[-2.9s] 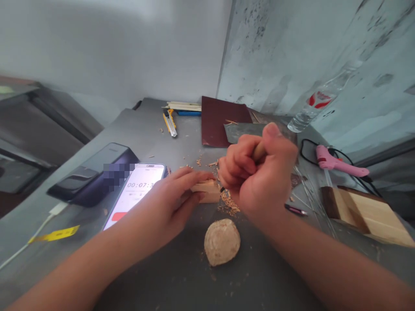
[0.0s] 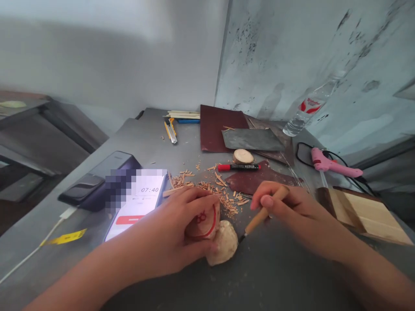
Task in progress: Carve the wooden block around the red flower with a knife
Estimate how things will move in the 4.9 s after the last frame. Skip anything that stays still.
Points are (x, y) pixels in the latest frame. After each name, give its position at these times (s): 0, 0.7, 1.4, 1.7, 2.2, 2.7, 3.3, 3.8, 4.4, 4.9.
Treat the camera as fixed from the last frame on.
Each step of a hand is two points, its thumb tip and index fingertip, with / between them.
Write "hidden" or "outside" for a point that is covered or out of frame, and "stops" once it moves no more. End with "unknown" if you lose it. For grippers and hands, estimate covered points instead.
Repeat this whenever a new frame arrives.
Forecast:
wooden block with red flower drawing: (203, 221) (211, 236) (207, 222) (220, 238) (218, 238) (216, 238) (217, 239) (217, 238) (218, 238) (215, 237)
carving knife with wooden handle: (263, 213) (258, 237) (257, 240) (271, 232) (290, 215) (274, 231) (254, 252) (243, 217) (261, 236) (248, 237)
left hand: (207, 239)/(220, 200) (214, 268)/(233, 208) (226, 217)/(226, 214) (236, 220)/(235, 220) (237, 209)/(229, 216) (224, 218)/(223, 227) (223, 217)/(218, 224) (224, 216)/(222, 221) (228, 213)/(218, 219) (229, 208)/(218, 215)
right hand: (254, 191)/(255, 206) (262, 246)/(246, 245) (253, 246)/(245, 246) (268, 238)/(266, 238) (276, 194)/(288, 219) (230, 238)/(255, 278) (232, 227)/(267, 267) (233, 199)/(256, 230) (235, 197)/(279, 246) (225, 206)/(256, 237)

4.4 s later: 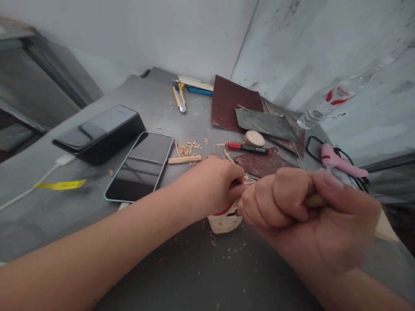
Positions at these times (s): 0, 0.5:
carving knife with wooden handle: (309, 202) (285, 204)
right hand: (301, 149)/(313, 219) (271, 165)/(283, 208)

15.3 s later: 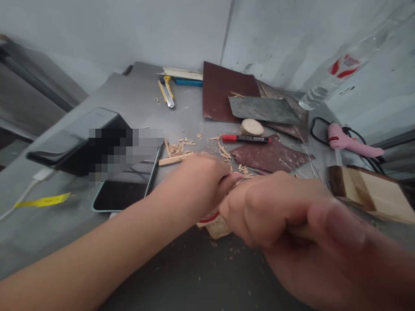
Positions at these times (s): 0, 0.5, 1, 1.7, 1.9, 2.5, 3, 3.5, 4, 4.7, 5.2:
wooden block with red flower drawing: hidden hidden hidden (212, 202) (212, 198) (209, 201) (214, 172) (229, 175) (227, 177) (228, 185) (229, 191)
carving knife with wooden handle: hidden hidden (295, 206) (280, 160) (307, 186) (252, 232) (252, 199) (278, 177) (279, 197) (284, 196) (285, 199)

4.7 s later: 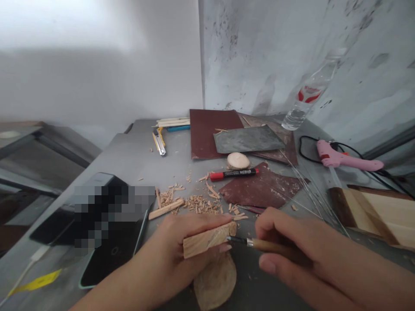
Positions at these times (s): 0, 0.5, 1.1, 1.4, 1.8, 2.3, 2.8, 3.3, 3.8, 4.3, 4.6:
wooden block with red flower drawing: (209, 239) (211, 247) (209, 247) (210, 246) (209, 253) (210, 258) (213, 271) (211, 261) (211, 243) (210, 232) (206, 234)
carving knife with wooden handle: (269, 247) (270, 251) (267, 248) (264, 251) (270, 251) (271, 256) (275, 267) (270, 261) (269, 247) (272, 239) (269, 243)
left hand: (226, 249)/(239, 224) (226, 260)/(241, 232) (224, 258)/(238, 234) (227, 256)/(240, 231) (220, 260)/(242, 234) (220, 263)/(247, 238) (224, 266)/(248, 254) (215, 263)/(246, 242) (219, 251)/(233, 228) (224, 251)/(217, 227) (220, 252)/(210, 235)
right hand: (260, 247)/(258, 257) (258, 245)/(248, 253) (255, 242)/(258, 267) (249, 241)/(274, 280) (257, 249)/(268, 274) (257, 253)/(259, 264) (262, 271)/(271, 286) (263, 253)/(260, 284) (256, 244)/(262, 268) (259, 239)/(251, 247) (258, 244)/(249, 254)

